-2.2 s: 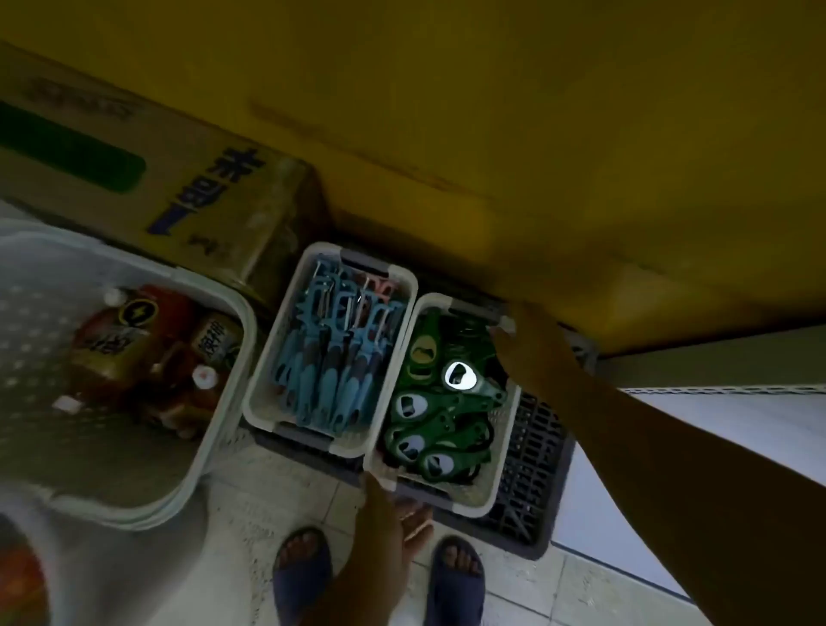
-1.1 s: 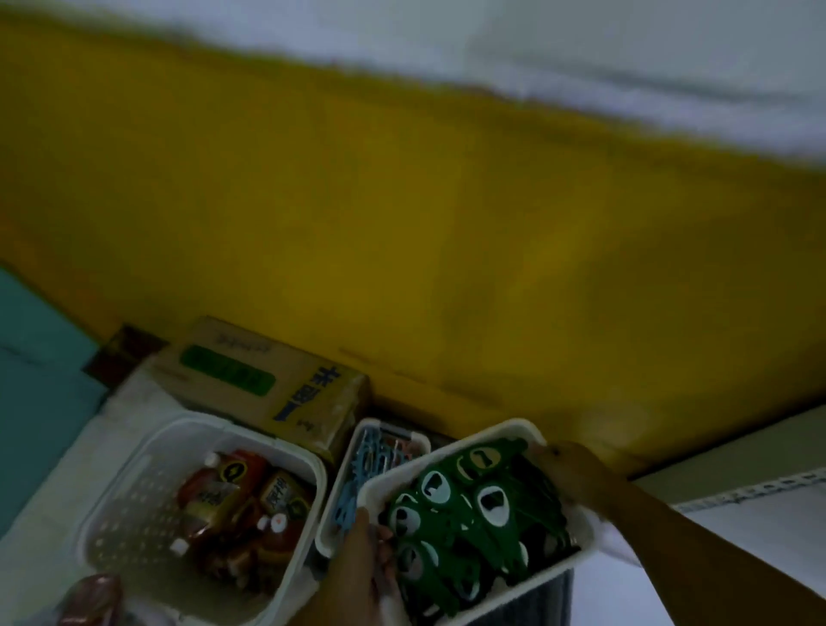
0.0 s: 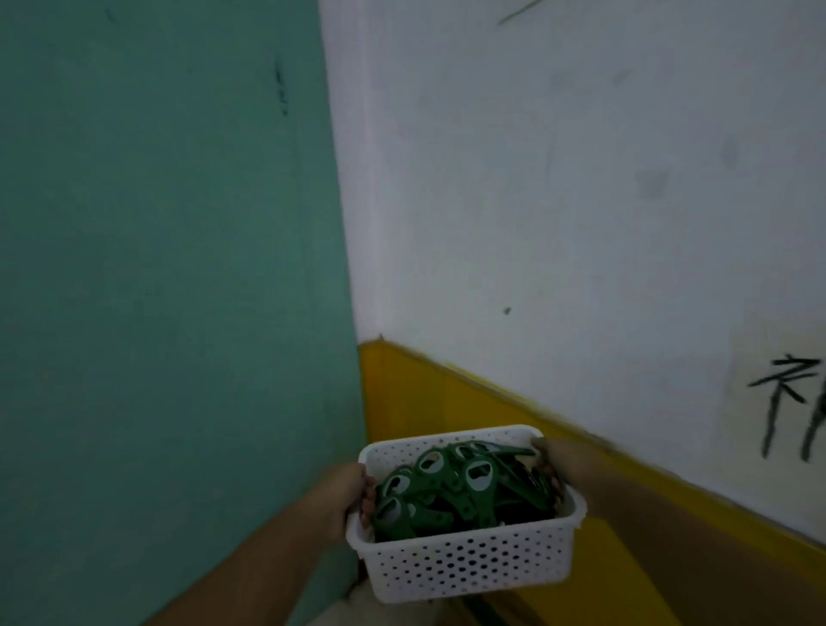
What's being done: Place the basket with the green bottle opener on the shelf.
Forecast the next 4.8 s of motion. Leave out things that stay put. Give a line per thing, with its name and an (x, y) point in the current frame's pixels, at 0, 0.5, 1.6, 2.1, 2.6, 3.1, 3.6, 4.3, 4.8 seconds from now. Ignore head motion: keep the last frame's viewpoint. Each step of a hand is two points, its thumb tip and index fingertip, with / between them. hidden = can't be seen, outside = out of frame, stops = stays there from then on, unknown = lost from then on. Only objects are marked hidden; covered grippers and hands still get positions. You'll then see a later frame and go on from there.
white perforated bottle-opener basket: (465, 514) (275, 553) hidden hidden hidden hidden hidden hidden hidden
pile of green, black and red bottle openers: (462, 490) (269, 535) hidden hidden hidden hidden hidden hidden hidden
left hand: (361, 487)/(369, 488) (138, 590)/(147, 593) unknown
right hand: (537, 441)/(544, 467) (324, 457)/(335, 474) unknown

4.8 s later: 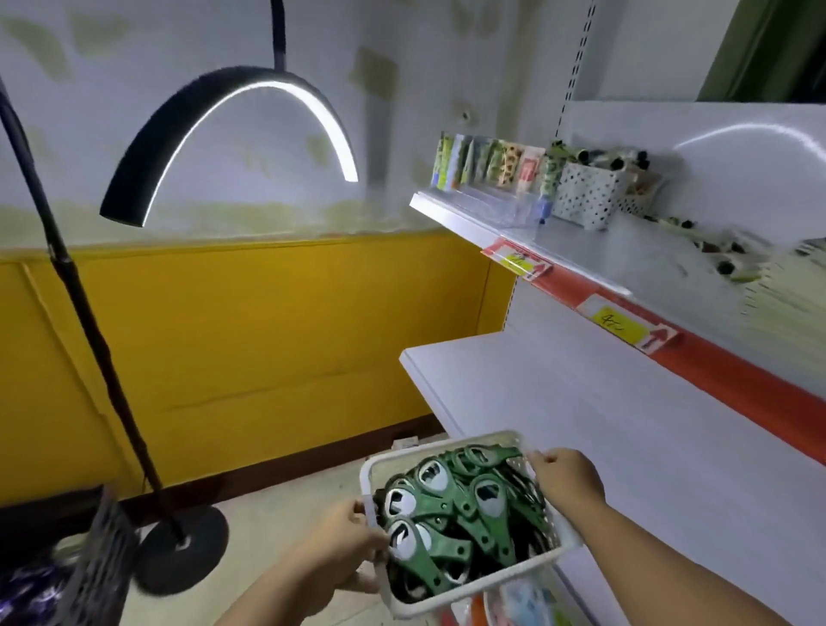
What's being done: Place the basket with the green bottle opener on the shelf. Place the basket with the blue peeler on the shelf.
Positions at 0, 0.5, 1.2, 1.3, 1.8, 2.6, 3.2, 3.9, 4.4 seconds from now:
white perforated bottle-opener basket: (467, 527) (467, 421) (499, 353) (486, 356) stops
pile of green, black and red bottle openers: (462, 519) (462, 408) (491, 343) (485, 346) (485, 346) hidden hidden hidden hidden
left hand: (389, 544)/(398, 525) (419, 408)/(417, 400) (401, 347)/(388, 337) (379, 350)/(368, 336) (461, 328)/(460, 280) unknown
right hand: (531, 447)/(547, 478) (494, 360)/(503, 369) (429, 331)/(435, 322) (411, 349)/(418, 332) (498, 419)/(505, 362) unknown

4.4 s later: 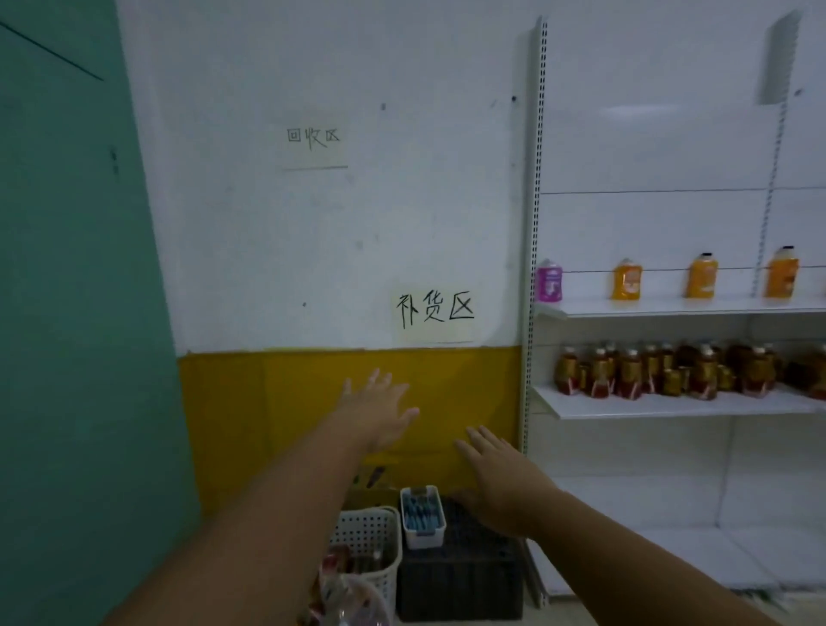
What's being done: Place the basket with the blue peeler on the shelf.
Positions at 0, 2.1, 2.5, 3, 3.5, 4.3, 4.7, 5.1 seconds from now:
white basket of blue peelers: (422, 515) (419, 494) hidden hidden hidden hidden hidden hidden
left hand: (417, 404)/(408, 375) (409, 528)/(417, 525) unknown

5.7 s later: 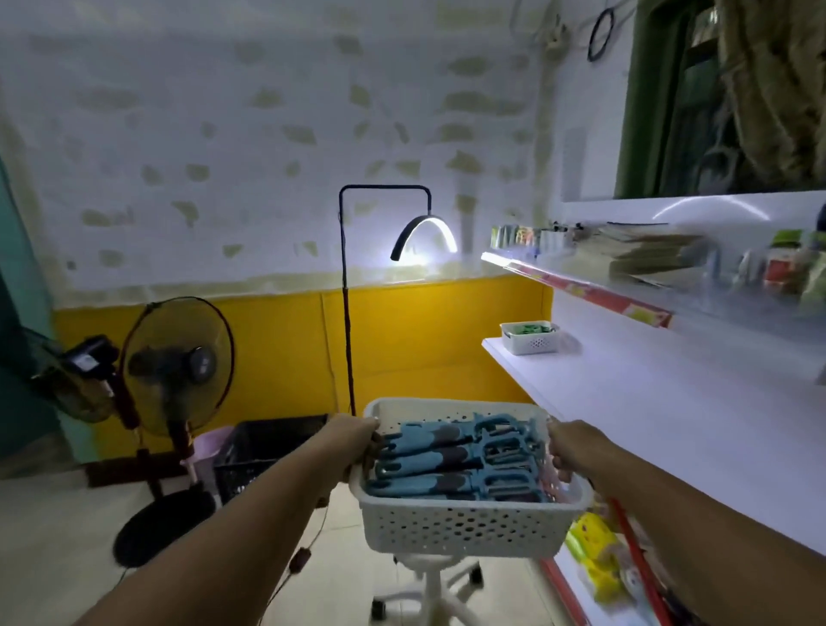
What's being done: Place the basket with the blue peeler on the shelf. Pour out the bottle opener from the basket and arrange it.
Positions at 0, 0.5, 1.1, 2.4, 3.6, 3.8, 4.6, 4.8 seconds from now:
white perforated bottle-opener basket: (529, 337) (529, 337) (529, 337) (529, 337) (524, 339) (513, 323) (521, 311) (540, 337)
white basket of blue peelers: (467, 478) (471, 387) (524, 352) (551, 362) (559, 355) (555, 352) (537, 338) (537, 338)
pile of green, black and red bottle openers: (529, 329) (529, 329) (529, 329) (529, 329) (524, 330) (514, 316) (521, 303) (540, 327)
left hand: (375, 418)/(381, 441) (422, 347)/(425, 358) (498, 318)/(496, 327) (532, 349)/(533, 351) (509, 343)/(513, 337) (499, 330)/(499, 323) (501, 321)/(503, 312) (515, 342)/(518, 335)
right hand: (549, 421)/(547, 444) (524, 351)/(522, 373) (566, 335)/(560, 348) (562, 363)/(576, 362) (563, 356)/(567, 348) (561, 353)/(562, 346) (556, 327)/(564, 329) (585, 339)/(591, 343)

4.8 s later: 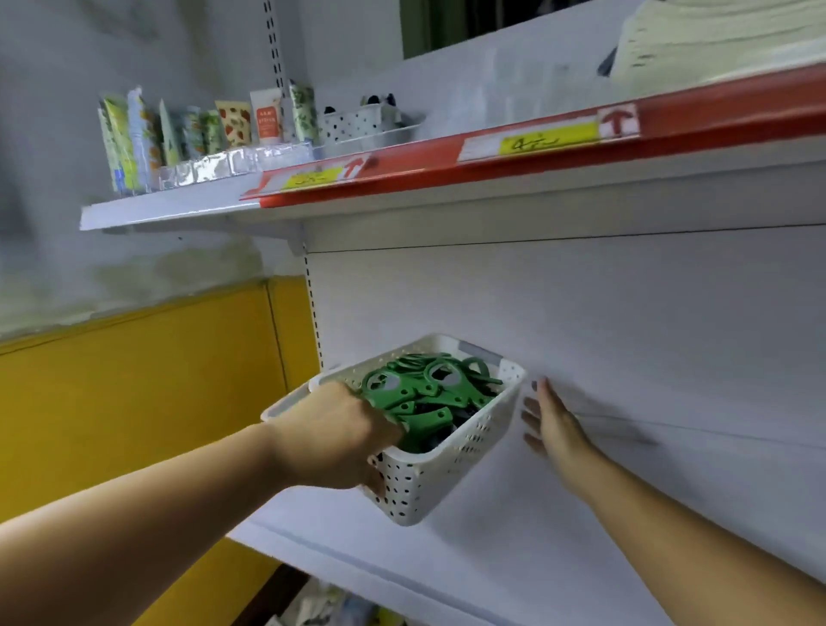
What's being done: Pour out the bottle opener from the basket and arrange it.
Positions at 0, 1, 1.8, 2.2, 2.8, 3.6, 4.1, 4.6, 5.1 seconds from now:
white perforated bottle-opener basket: (423, 423) (703, 514) (668, 450) (667, 454) (669, 449) (686, 468) (747, 455) (804, 441) outside
pile of green, black and red bottle openers: (426, 396) (697, 477) hidden hidden hidden hidden (670, 513) (681, 507) (698, 512)
left hand: (379, 489)/(383, 459) (625, 561)/(627, 514) (594, 415)/(579, 455) (606, 508)/(593, 500) (597, 476)/(575, 492) (633, 524)/(598, 454) (735, 590)/(652, 489) outside outside
right hand: (538, 379)/(527, 382) (793, 570)/(823, 557) (799, 433)/(793, 485) (748, 508)/(764, 509) (757, 514)/(792, 463) (786, 465)/(785, 479) outside outside outside

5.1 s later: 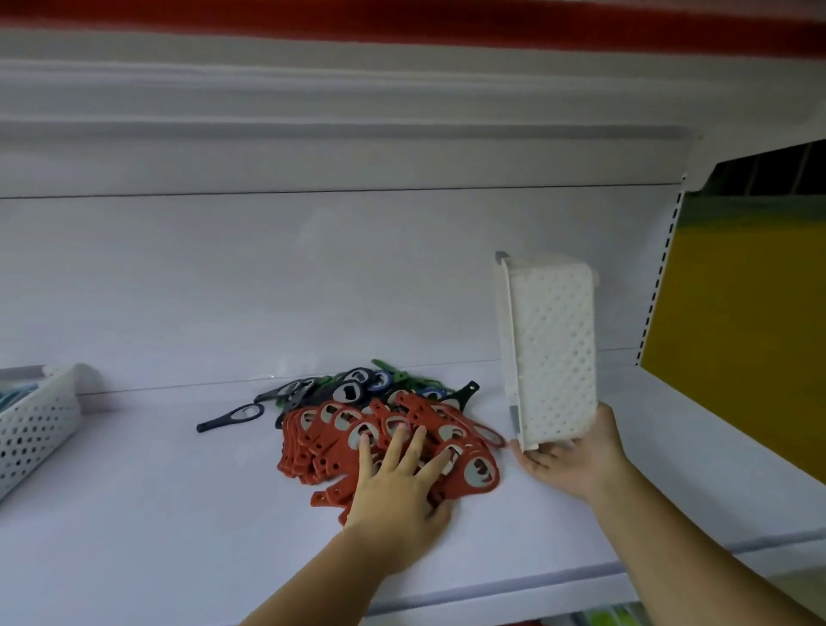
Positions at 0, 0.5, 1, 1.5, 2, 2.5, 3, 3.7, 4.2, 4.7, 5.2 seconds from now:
white perforated bottle-opener basket: (549, 351) (522, 313) (49, 396) (82, 469) (54, 457) stops
red bottle opener: hidden hidden hidden hidden hidden (365, 493) (407, 476) (434, 487) (415, 467) (404, 469) (397, 464)
red bottle opener: (470, 475) (470, 475) (470, 475) (470, 475) (470, 475) (470, 475) (477, 480) (489, 478) (469, 474) (484, 462) (401, 458)
left hand: (455, 489)/(452, 438) (376, 389)/(383, 371) outside (61, 502)/(107, 462) (38, 513)/(89, 432) (331, 523)/(357, 483) (431, 483)/(449, 469) (484, 500)/(460, 454) (419, 456)/(419, 415) (415, 478)/(430, 444) (408, 465)/(414, 437)
right hand: (570, 397)/(538, 403) (563, 362)/(532, 365) (246, 332)/(252, 334) (86, 465)/(78, 433) (75, 455)/(90, 435) (482, 455)/(490, 433) (470, 477)/(486, 444) (492, 453)/(493, 454) (481, 459)/(489, 453) (498, 442)/(497, 444) (476, 428)/(480, 434)

